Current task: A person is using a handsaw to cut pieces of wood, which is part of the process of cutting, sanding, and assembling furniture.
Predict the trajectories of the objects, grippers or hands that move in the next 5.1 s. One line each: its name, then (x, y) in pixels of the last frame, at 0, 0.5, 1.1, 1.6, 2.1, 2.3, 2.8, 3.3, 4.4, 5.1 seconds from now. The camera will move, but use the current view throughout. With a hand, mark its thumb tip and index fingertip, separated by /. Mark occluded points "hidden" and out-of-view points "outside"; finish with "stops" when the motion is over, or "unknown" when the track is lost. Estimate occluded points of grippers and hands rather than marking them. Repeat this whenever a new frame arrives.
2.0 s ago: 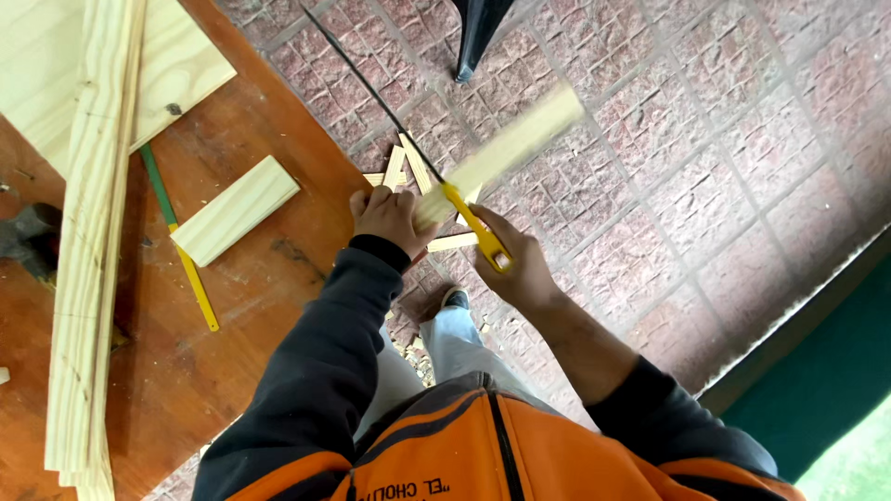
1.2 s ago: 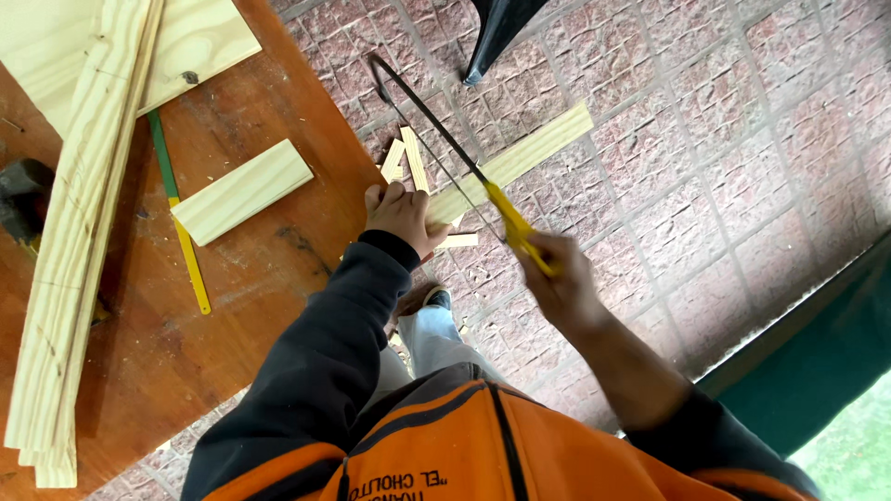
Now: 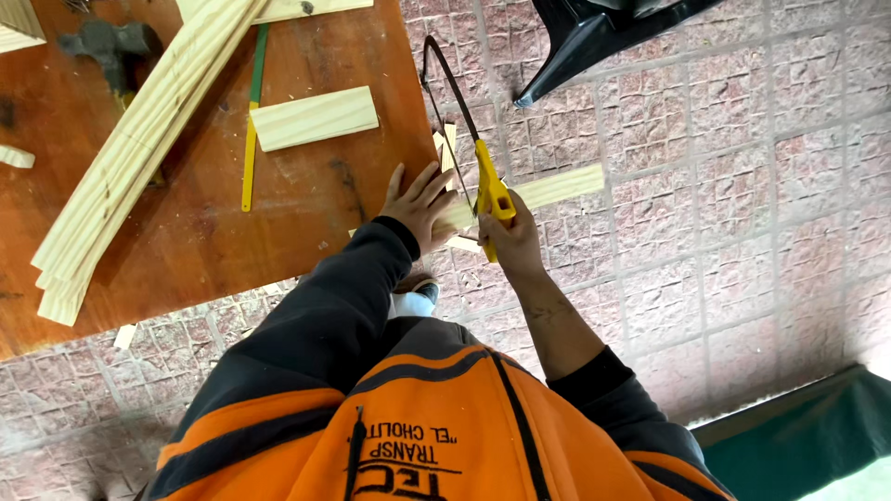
hacksaw with yellow handle: (466, 146) (504, 232) (462, 133) (498, 220) (469, 135) (473, 162) (476, 149) (494, 195) (469, 134) (481, 176)
right hand: (481, 218)/(486, 210) (542, 319)/(542, 326) (469, 208)/(473, 216) (525, 309)/(530, 317) (493, 220)/(490, 232) (495, 242)/(501, 252) (496, 232)/(499, 255) (520, 282)/(523, 285) (485, 233)/(485, 240) (495, 276)/(497, 274)

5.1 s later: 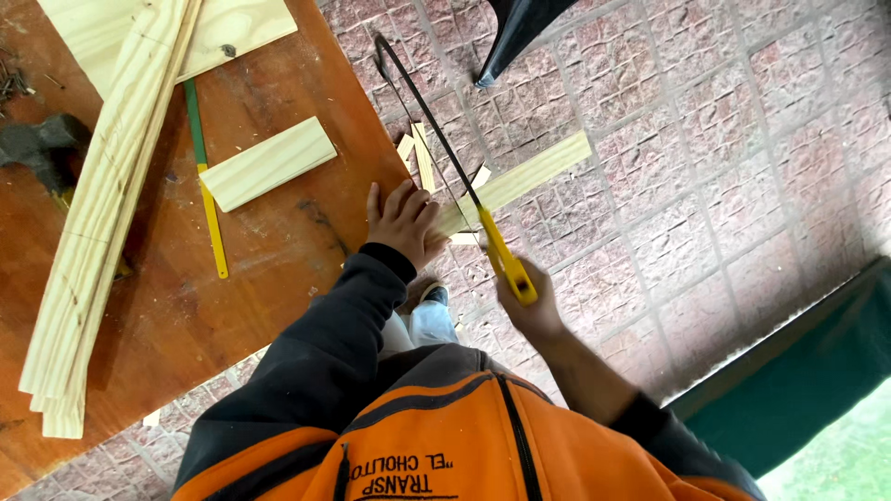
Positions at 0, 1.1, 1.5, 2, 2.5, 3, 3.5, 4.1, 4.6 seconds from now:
hacksaw with yellow handle: (457, 177) (453, 155) (472, 169) (491, 274) (508, 266) (497, 257) (479, 198) (486, 191) (485, 175)
right hand: (497, 277)/(499, 274) (489, 261)/(493, 269) (493, 292)/(496, 297) (513, 376)/(515, 378) (538, 384)/(537, 389) (527, 376)/(523, 365) (483, 308)/(486, 313) (486, 313)/(485, 318) (493, 292)/(494, 298)

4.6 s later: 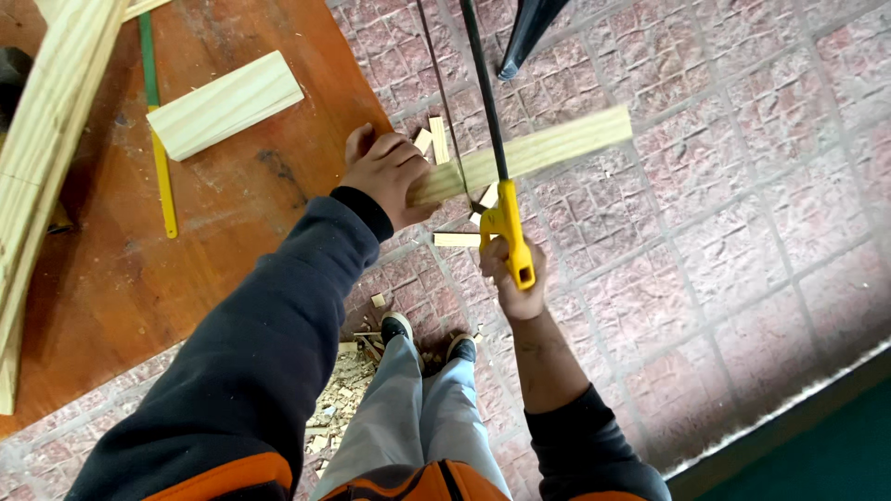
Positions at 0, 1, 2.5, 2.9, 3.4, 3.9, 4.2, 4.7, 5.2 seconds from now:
hacksaw with yellow handle: (483, 122) (486, 205) (495, 183) (496, 173) (496, 171) (508, 166) (504, 135) (500, 106) (536, 154)
pale wooden strip: (472, 171) (471, 159) (479, 172) (483, 172) (479, 170) (497, 158) (493, 157) (497, 166) (488, 163)
right hand: (492, 269)/(495, 277) (484, 344)/(490, 349) (507, 314)/(505, 328) (507, 298)/(507, 316) (502, 298)/(506, 315) (498, 294)/(501, 307) (506, 287)/(504, 293) (495, 267)/(496, 271) (568, 281)/(570, 299)

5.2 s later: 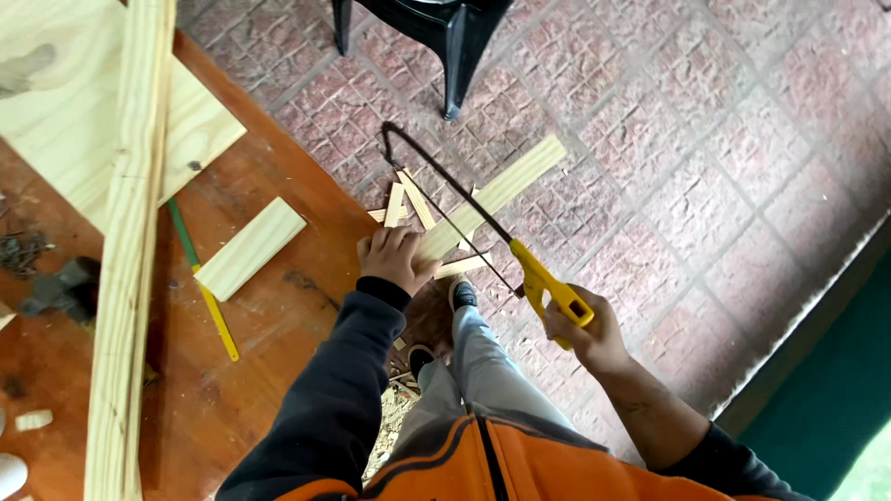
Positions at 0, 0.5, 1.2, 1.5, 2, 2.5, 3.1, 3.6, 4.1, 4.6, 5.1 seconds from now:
hacksaw with yellow handle: (490, 231) (525, 132) (449, 202) (426, 238) (415, 244) (406, 204) (372, 157) (384, 182) (427, 215) (380, 163) (378, 169)
pale wooden strip: (458, 227) (424, 235) (418, 247) (424, 236) (429, 230) (432, 220) (435, 218) (432, 219) (431, 216) stops
left hand: (429, 265)/(413, 241) (402, 261)/(391, 249) (395, 267)/(385, 236) (399, 277)/(390, 245) (405, 267)/(397, 234) (411, 258)/(396, 228) stops
right hand: (539, 315)/(544, 327) (584, 217)/(594, 227) (510, 290)/(514, 298) (481, 324)/(486, 328) (469, 322)/(472, 308) (458, 249)/(456, 224) (394, 193)/(391, 174) (421, 238)/(419, 211) (495, 289)/(491, 254) (415, 214)/(417, 189) (421, 226)/(416, 195)

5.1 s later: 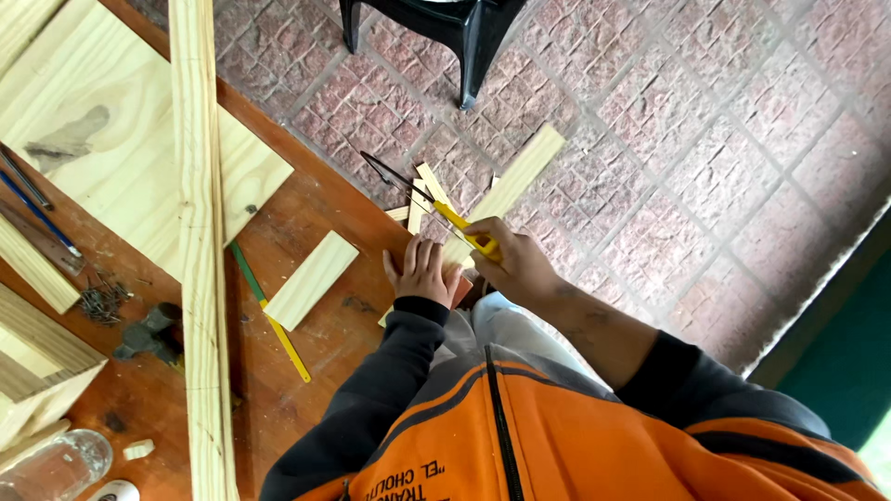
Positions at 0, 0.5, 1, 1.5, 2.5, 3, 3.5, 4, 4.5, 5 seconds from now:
hacksaw with yellow handle: (432, 205) (502, 265) (423, 188) (445, 212) (427, 195) (465, 226) (514, 265) (434, 207) (534, 282) (438, 204)
right hand: (477, 256)/(470, 227) (564, 338)/(561, 303) (464, 245)/(461, 220) (493, 268)/(483, 231) (478, 254)/(465, 223) (529, 289)/(530, 281) (575, 328)/(586, 342) (485, 267)/(487, 256) (603, 347)/(610, 354) (501, 267)/(500, 271)

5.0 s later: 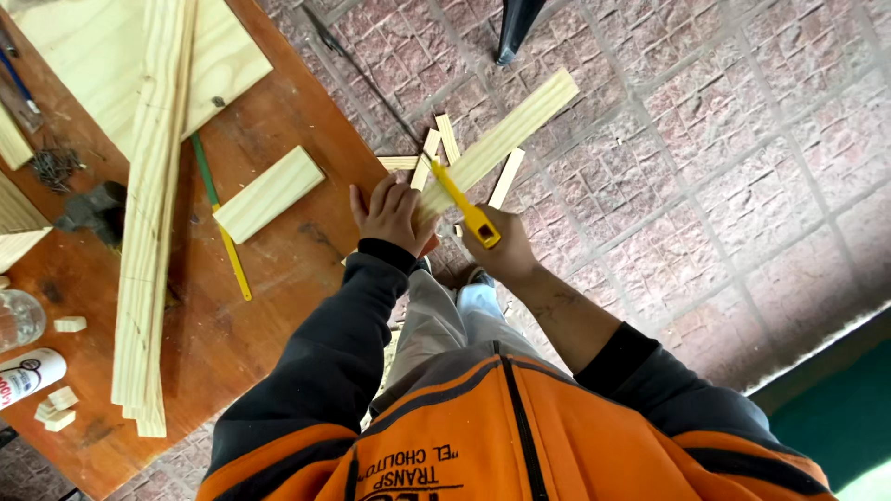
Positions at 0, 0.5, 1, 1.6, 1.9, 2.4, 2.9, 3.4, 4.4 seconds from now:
hacksaw with yellow handle: (415, 142) (468, 208) (491, 235) (472, 196) (452, 171) (504, 230) (511, 238) (518, 233) (428, 217)
pale wooden strip: (452, 182) (453, 184) (453, 179) (457, 178) (457, 177) (471, 185) (469, 187) (466, 186) (461, 192)
right hand: (469, 228)/(468, 232) (519, 290)/(519, 290) (539, 319)/(543, 317) (526, 288)/(528, 294) (504, 266)/(506, 275) (542, 319)/(545, 329) (567, 342)/(573, 360) (586, 322)/(587, 342) (498, 278)/(502, 238)

